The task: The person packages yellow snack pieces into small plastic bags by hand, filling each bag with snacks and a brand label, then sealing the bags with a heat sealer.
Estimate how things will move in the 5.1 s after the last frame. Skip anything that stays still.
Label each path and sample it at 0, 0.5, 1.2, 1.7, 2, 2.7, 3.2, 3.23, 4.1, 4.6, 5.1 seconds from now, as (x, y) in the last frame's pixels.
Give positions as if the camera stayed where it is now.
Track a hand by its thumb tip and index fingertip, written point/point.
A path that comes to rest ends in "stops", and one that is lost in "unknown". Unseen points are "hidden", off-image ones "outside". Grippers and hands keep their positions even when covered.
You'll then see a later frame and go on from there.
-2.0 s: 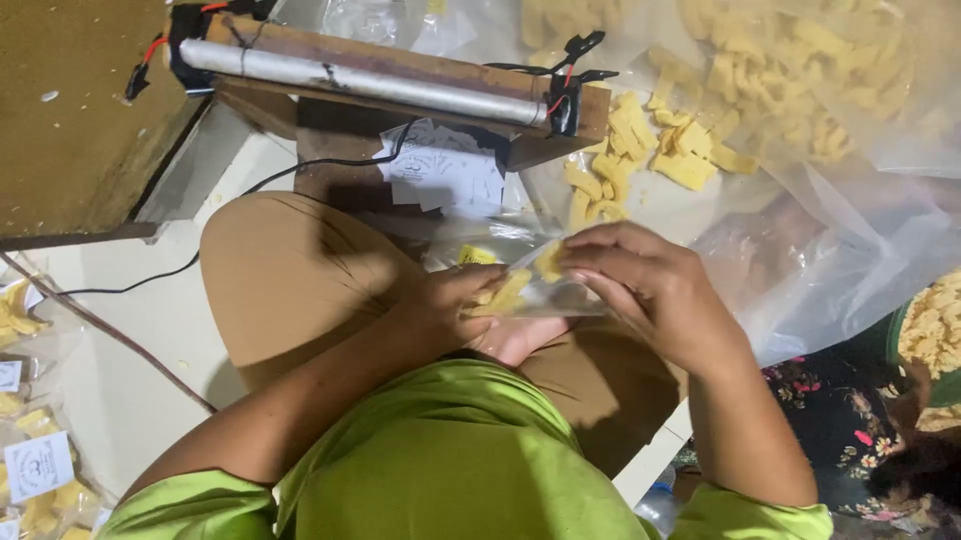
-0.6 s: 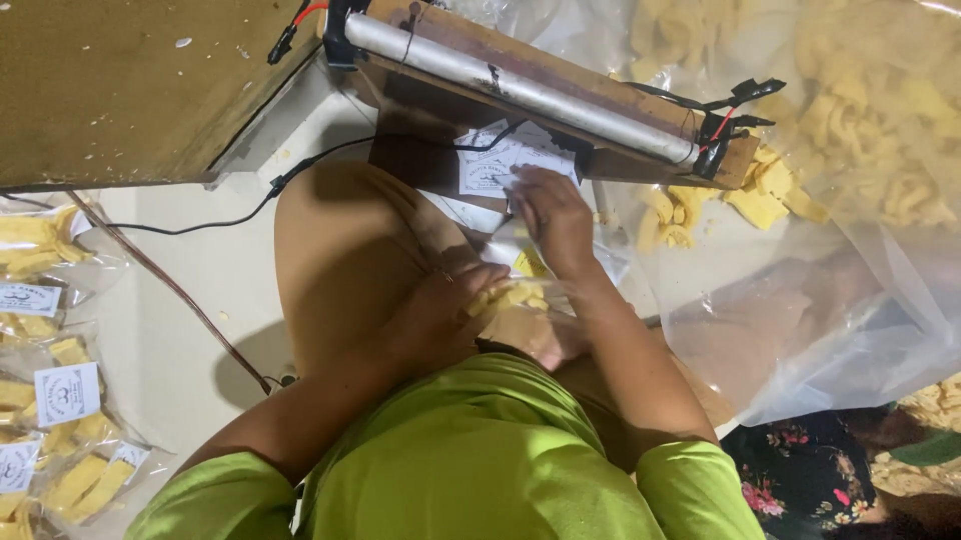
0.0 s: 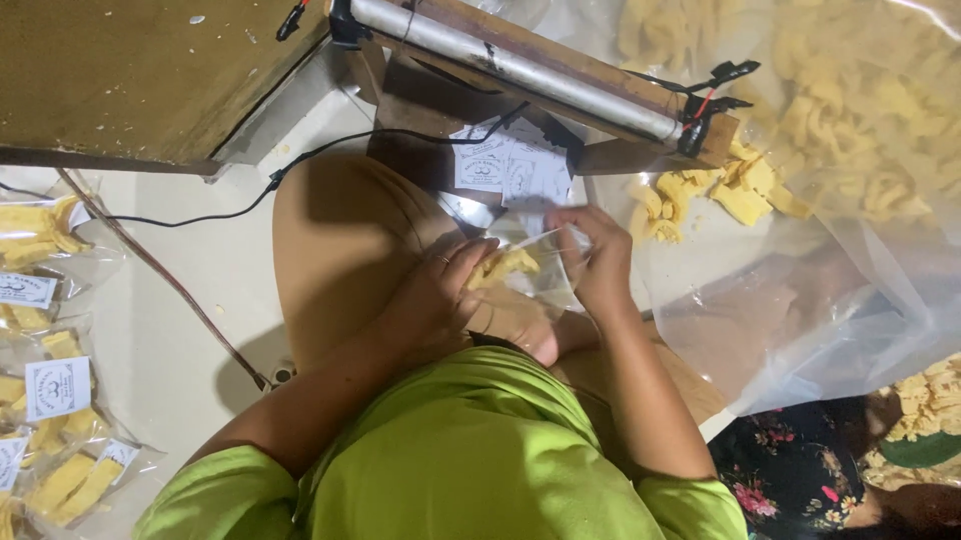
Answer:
small clear plastic snack bag: (518, 267) (577, 384) (566, 343) (502, 290) (492, 269) (529, 229) (553, 192) (554, 192) (553, 189) hidden hidden
white printed paper label: (538, 228) (637, 420) hidden hidden hidden hidden (510, 227) (509, 229) hidden hidden hidden
left hand: (488, 291)/(495, 240) (533, 418)/(603, 333) (541, 383)/(568, 290) (461, 302)/(482, 271) (450, 292)/(470, 283) (460, 218)/(466, 215) (522, 110)/(524, 121) (521, 110)/(523, 121) (482, 150)/(487, 149) (420, 201)/(422, 203) (514, 256)/(517, 221)
right hand: (554, 223)/(547, 221) (645, 432)/(669, 422) (690, 386)/(686, 365) (549, 334)/(578, 313) (552, 320)/(552, 309) (576, 276)/(584, 264) (640, 145)/(640, 156) (638, 144)/(639, 155) (703, 209)/(672, 214) (694, 167)/(681, 131) (569, 244)/(574, 238)

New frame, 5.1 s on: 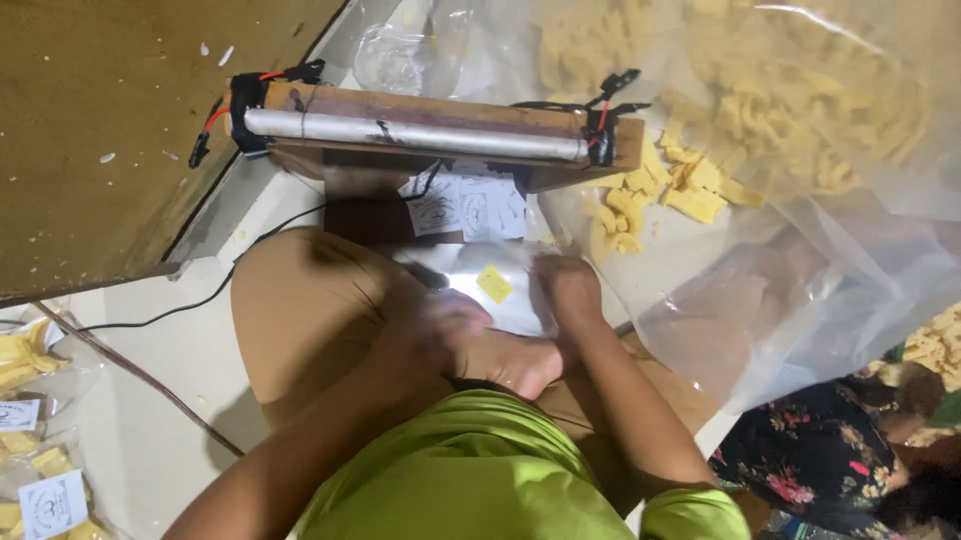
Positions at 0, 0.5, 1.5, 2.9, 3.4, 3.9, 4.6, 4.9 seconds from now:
small clear plastic snack bag: (503, 288) (563, 401) (490, 332) (510, 351) (604, 399) (604, 411) (484, 343) (438, 339)
handful of yellow snack pieces: (695, 193) (695, 193) (696, 176) (693, 179) (699, 390) (612, 416) (476, 375) (433, 364)
left hand: (460, 315)/(463, 277) (500, 360)/(516, 351) (459, 310)/(468, 276) (516, 338)/(537, 337) (583, 394)/(608, 386) (551, 450)/(573, 416) (492, 405)/(500, 381) (464, 404)/(471, 370)
right hand: (536, 274)/(540, 267) (605, 419)/(634, 414) (689, 211)/(697, 195) (663, 202)/(684, 186) (660, 405)/(701, 357) (560, 448)/(611, 362) (472, 210)/(466, 207) (492, 199)/(482, 189)

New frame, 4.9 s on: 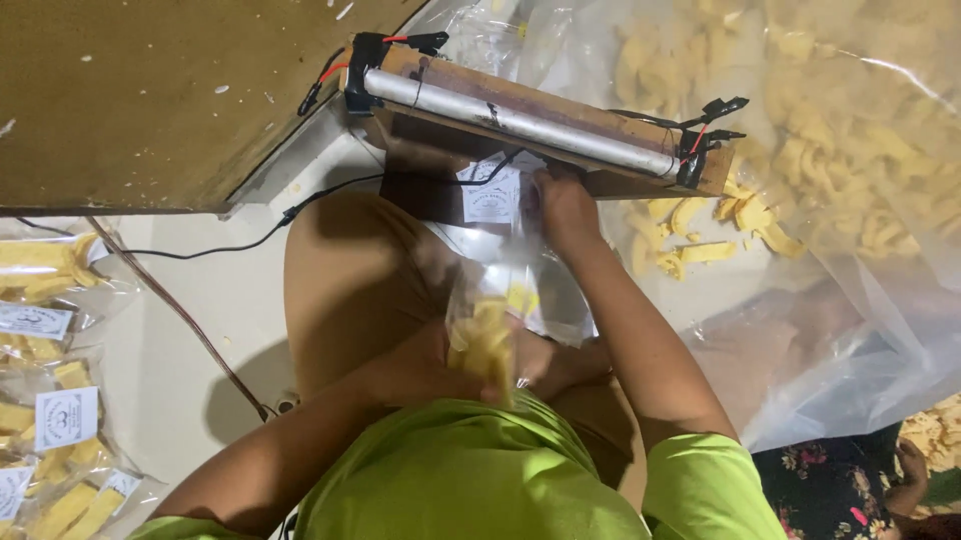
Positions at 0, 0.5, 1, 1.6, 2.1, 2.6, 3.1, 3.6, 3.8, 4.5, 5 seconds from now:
small clear plastic snack bag: (490, 322) (493, 347) (519, 340) (549, 428) (569, 421) (499, 377) (469, 355) (478, 332) (508, 293) (552, 239) (554, 255)
handful of yellow snack pieces: (485, 345) (488, 372) (504, 366) (522, 427) (546, 402) (478, 370) (450, 336) (457, 320) (497, 290) (528, 254) (541, 254)
white printed paper label: (526, 187) (529, 188) (575, 251) (603, 486) (576, 412) hidden hidden hidden hidden (533, 282) (534, 288)
left hand: (506, 390)/(515, 360) (513, 430)/(521, 386) (512, 437)/(518, 398) (471, 434)/(533, 382) (529, 447)/(553, 368) (428, 395)/(429, 384) (424, 402)/(447, 380) (426, 355)/(435, 332) (437, 343)/(454, 318) (527, 155)/(528, 165) (543, 213)/(531, 208)
right hand: (543, 199)/(535, 188) (543, 198)/(551, 197) (623, 253)/(618, 259) (650, 507)/(633, 506) (660, 512)/(649, 494) (587, 415)/(578, 417) (542, 395)/(541, 389) (557, 358)/(558, 332) (571, 343)/(570, 334) (636, 185)/(633, 192) (685, 227)/(671, 233)

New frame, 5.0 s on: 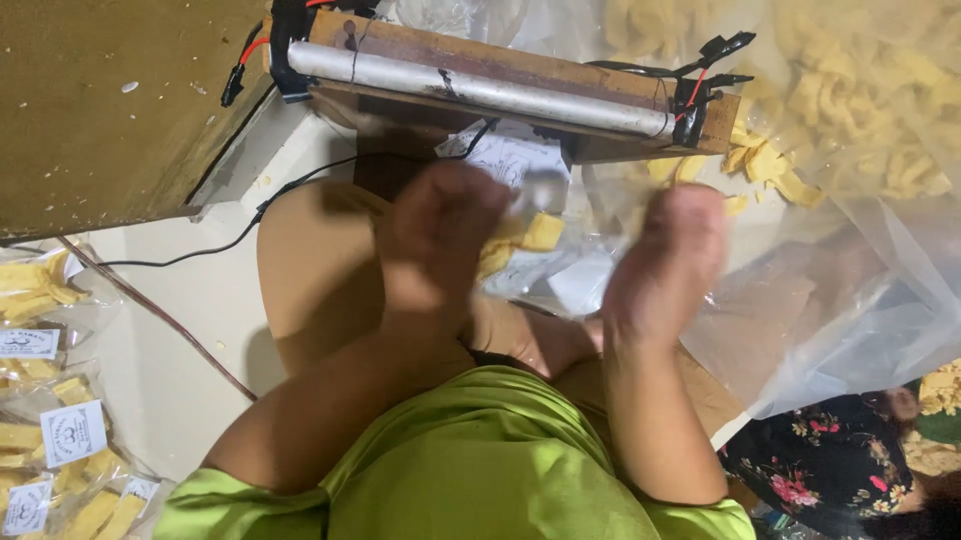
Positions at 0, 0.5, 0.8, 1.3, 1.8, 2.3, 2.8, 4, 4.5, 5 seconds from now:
small clear plastic snack bag: (533, 240) (456, 311) hidden hidden hidden hidden hidden hidden hidden hidden
handful of yellow snack pieces: (518, 240) (464, 317) hidden hidden hidden hidden hidden hidden hidden hidden
small clear plastic snack bag: hidden hidden (543, 274) (589, 371) (561, 341) (546, 300) (554, 325) (661, 449) (582, 324) (547, 297)
handful of yellow snack pieces: hidden hidden hidden hidden (785, 160) (751, 151) (720, 172) outside (623, 338) (592, 381)
left hand: (515, 195)/(500, 190) (369, 319)/(352, 294) (503, 310)/(522, 300) (519, 301)/(513, 302) (539, 375)/(547, 321) (515, 296)/(531, 259) (543, 332)/(548, 317) (690, 448)/(647, 449) (577, 323)/(585, 299) (573, 297)/(583, 268)
right hand: (681, 195)/(667, 202) (626, 296)/(611, 298) (599, 264)/(599, 265) (650, 430)/(708, 405) (649, 317)/(631, 316) (770, 136)/(787, 159) (690, 194)/(721, 179) (613, 473)/(689, 406) (731, 202)/(737, 185) (684, 212)/(699, 204)

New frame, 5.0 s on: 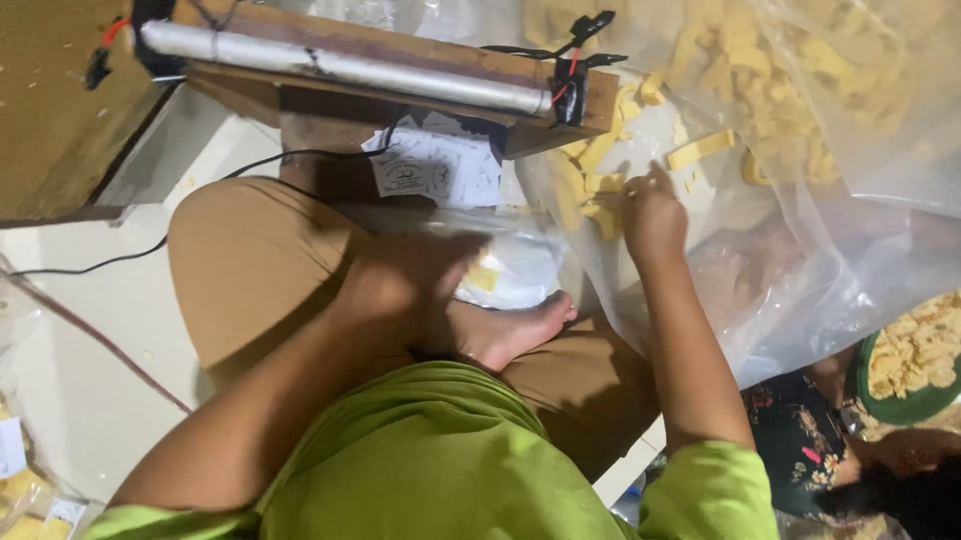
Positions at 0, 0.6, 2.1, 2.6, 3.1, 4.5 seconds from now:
small clear plastic snack bag: (463, 278) (459, 342) (424, 459) (392, 395) (316, 354) (429, 255)
handful of yellow snack pieces: (460, 337) (396, 398) outside (248, 492) (57, 390) (355, 286)
white printed paper label: hidden (417, 224) outside (322, 483) (179, 395) (365, 247)
left hand: (485, 275)/(499, 249) (482, 381)/(470, 317) (384, 531)/(448, 406) (387, 498)/(433, 330) (242, 423)/(279, 398) (377, 213)/(369, 212)
right hand: (615, 200)/(629, 192) (523, 380)/(533, 374) (529, 509)/(504, 474) (473, 418)/(480, 405) (425, 417)/(437, 400) (501, 197)/(497, 210)

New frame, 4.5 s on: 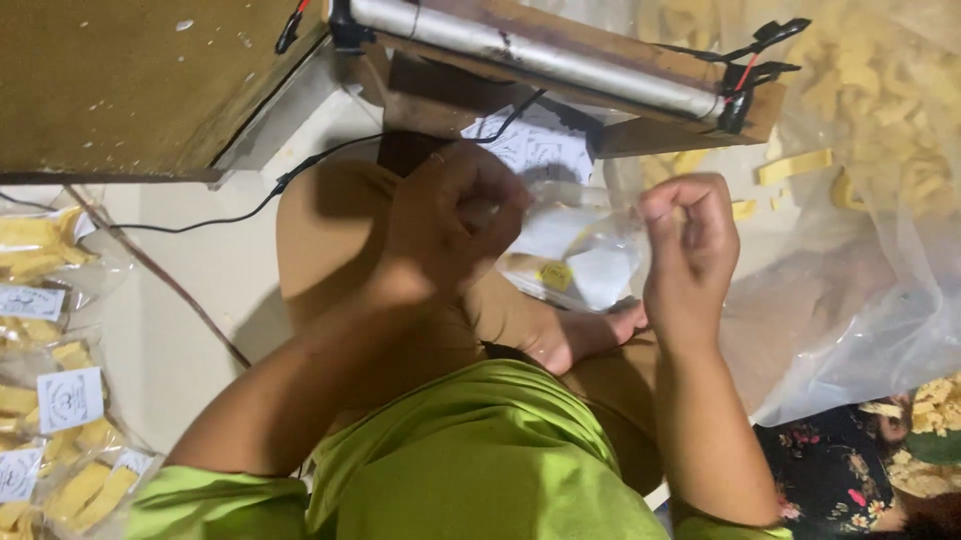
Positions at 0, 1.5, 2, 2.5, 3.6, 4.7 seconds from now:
small clear plastic snack bag: (571, 247) (623, 439) (610, 422) (622, 465) (576, 457) outside
handful of yellow snack pieces: (533, 273) (592, 410) (580, 384) (584, 445) (564, 452) outside
white printed paper label: (548, 235) (639, 531) outside outside (531, 499) outside
left hand: (527, 201)/(516, 199) outside/(586, 529) outside/(590, 374) outside/(646, 444) outside/(595, 451) (322, 476)/(318, 433)
right hand: (655, 197)/(649, 209) (755, 475)/(703, 433) (606, 466)/(674, 370) (619, 339)/(604, 468) (617, 417)/(580, 411) (660, 389)/(678, 369)

